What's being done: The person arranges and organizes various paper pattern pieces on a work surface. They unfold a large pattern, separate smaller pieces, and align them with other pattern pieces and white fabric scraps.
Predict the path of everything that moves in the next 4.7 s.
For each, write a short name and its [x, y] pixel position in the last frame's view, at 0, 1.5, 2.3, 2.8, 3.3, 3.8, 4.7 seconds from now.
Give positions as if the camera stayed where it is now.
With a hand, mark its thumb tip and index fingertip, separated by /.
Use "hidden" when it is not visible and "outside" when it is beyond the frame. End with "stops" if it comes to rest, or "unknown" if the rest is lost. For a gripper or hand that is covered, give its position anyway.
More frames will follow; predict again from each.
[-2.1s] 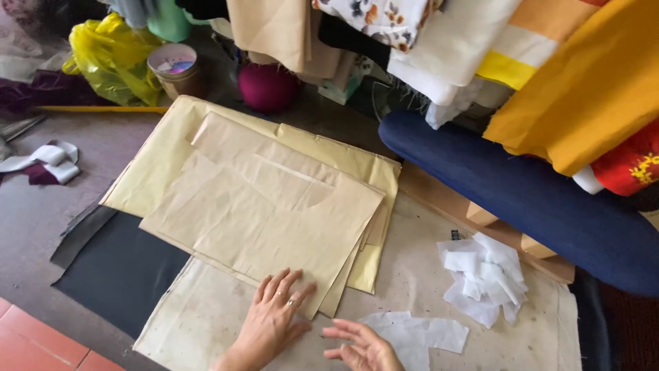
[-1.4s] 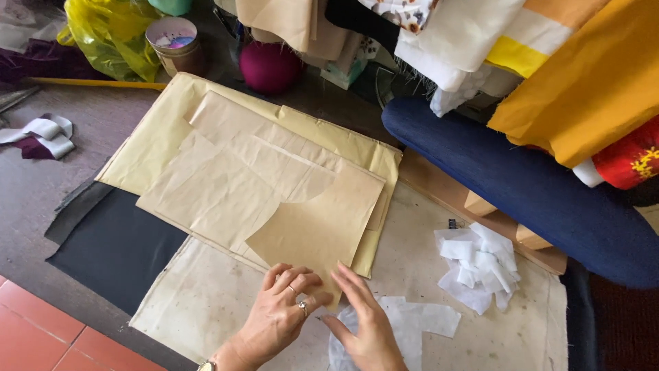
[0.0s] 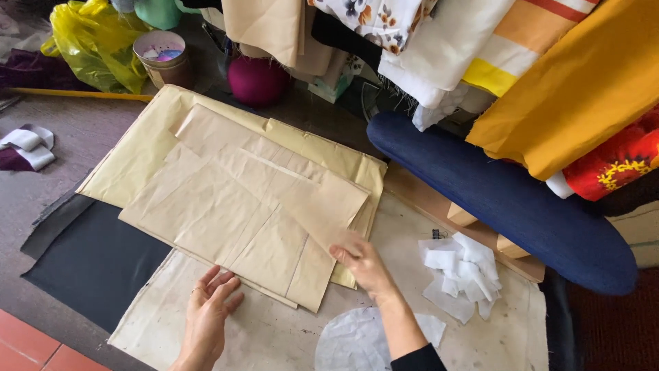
large brown paper pattern with narrow slit: [242, 211] [228, 237] [214, 265] [232, 257] [220, 253] [215, 253] [160, 253]
left hand: [232, 279]/[219, 267] [180, 297]/[174, 277] [249, 229]/[258, 230] [326, 275]/[316, 239] [235, 314]/[229, 297] [264, 311]/[244, 282] outside
right hand: [334, 245]/[334, 230] [321, 258]/[324, 240] [266, 327]/[299, 244] [317, 250]/[319, 263] [310, 262]/[304, 276] [297, 273]/[304, 299] [302, 273]/[297, 271]

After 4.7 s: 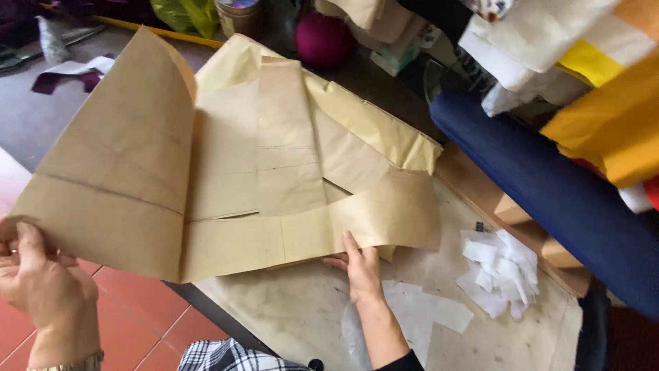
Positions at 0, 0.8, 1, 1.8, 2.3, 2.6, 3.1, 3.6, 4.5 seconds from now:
large brown paper pattern with narrow slit: [221, 185] [254, 186] [263, 187] [288, 173] [306, 179] [303, 176] [267, 173] [290, 168] [241, 181]
left hand: [26, 222]/[19, 223] [212, 235]/[221, 204] [264, 203]/[252, 187] [354, 194]/[362, 197] [306, 205]/[294, 178] [278, 189]/[254, 154] [258, 176]/[240, 166] [334, 234]/[333, 182] [146, 206]/[94, 185]
right hand: [344, 232]/[338, 230] [331, 242]/[329, 231] [328, 243]/[328, 230] [355, 254]/[374, 232] [390, 236]/[395, 231] [391, 235]/[385, 250] [374, 224]/[391, 205] [381, 215]/[392, 199] [373, 224]/[379, 223]

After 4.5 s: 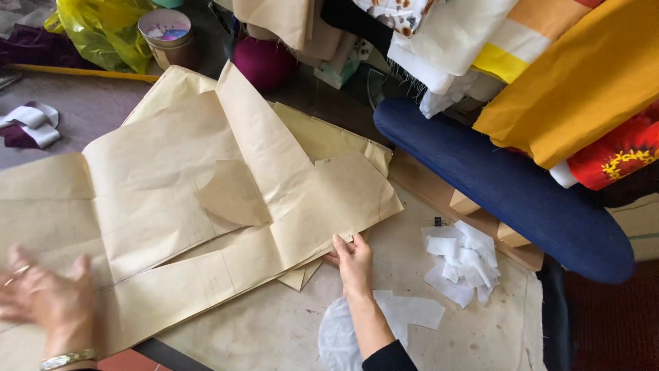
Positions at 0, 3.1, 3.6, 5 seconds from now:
large brown paper pattern with narrow slit: [191, 216] hidden [87, 135] [87, 135]
brown paper pattern with curved dart cutout: hidden [282, 205] [289, 206] [295, 215]
right hand: [335, 236]/[342, 234] [400, 190]/[403, 182] [408, 193]/[410, 187] [263, 265]/[270, 217]

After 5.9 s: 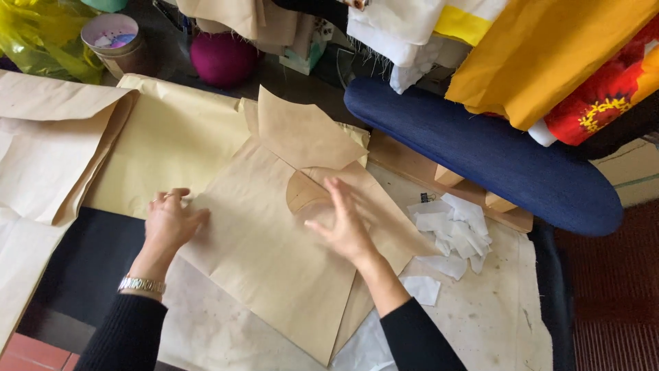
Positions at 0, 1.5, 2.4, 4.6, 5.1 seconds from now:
brown paper pattern with curved dart cutout: [299, 227] [156, 212] [201, 249] [241, 261] [221, 288]
left hand: [209, 214]/[187, 194] outside/[38, 314] [230, 272]/[248, 227] unknown
right hand: [309, 221]/[329, 176] [407, 185]/[394, 174] [404, 272]/[385, 250] [399, 363]/[386, 345] [384, 329]/[374, 310]

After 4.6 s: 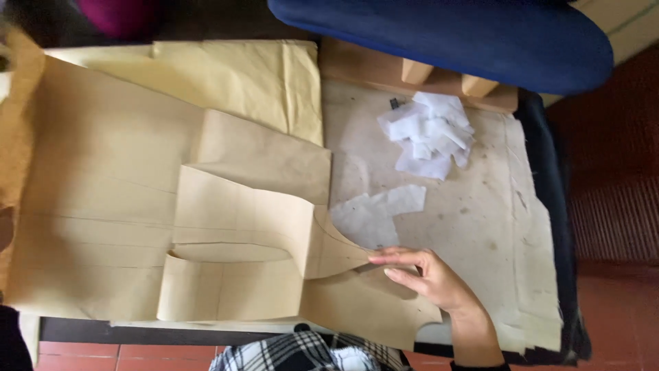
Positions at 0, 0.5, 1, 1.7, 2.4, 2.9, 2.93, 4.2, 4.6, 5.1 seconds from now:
brown paper pattern with curved dart cutout: [191, 216] [178, 249] [212, 257] [236, 242] [241, 246] [250, 149] [252, 148] [233, 180] stops
rounded white interfacing fabric piece: [371, 218] [371, 218] [371, 218] [371, 218] [373, 236] [361, 240] [359, 238] [363, 236] [359, 236] [364, 239]
right hand: [387, 272]/[372, 259] [365, 244]/[353, 229] [371, 232]/[356, 221] [343, 333]/[324, 313] [406, 195]/[403, 191] [428, 198]/[428, 193] [428, 198]/[428, 192] [424, 195]/[429, 192] [388, 279]/[392, 262] [421, 299]/[419, 289]

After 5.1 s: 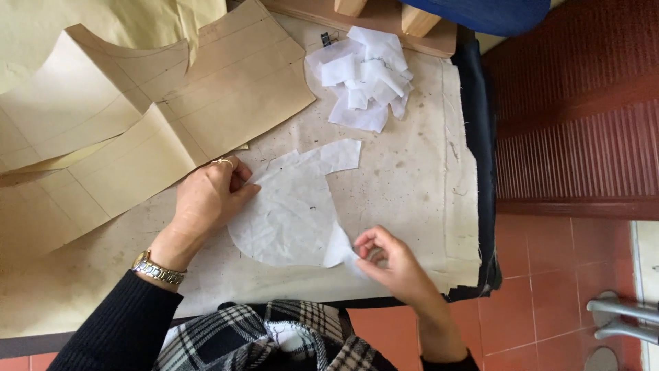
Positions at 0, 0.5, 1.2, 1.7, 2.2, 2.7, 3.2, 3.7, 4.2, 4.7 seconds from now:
rounded white interfacing fabric piece: [288, 211] [292, 216] [295, 201] [338, 110] [299, 156] [295, 159] [292, 162] [292, 156] stops
left hand: [254, 191]/[244, 184] [255, 193]/[246, 183] [259, 178]/[251, 171] [259, 144]/[279, 127] [262, 222]/[274, 214] [260, 234]/[273, 224] [244, 233]/[265, 219] [276, 208]/[289, 198] [316, 215]/[314, 172] [300, 220]/[293, 175]
right hand: [357, 263]/[355, 253] [371, 183]/[374, 178] [367, 136]/[372, 135] [516, 138]/[503, 116] [373, 199]/[374, 189] [388, 192]/[388, 187] [378, 201]/[383, 195] [387, 196]/[390, 189] [335, 192]/[328, 186] [396, 187]/[391, 184]

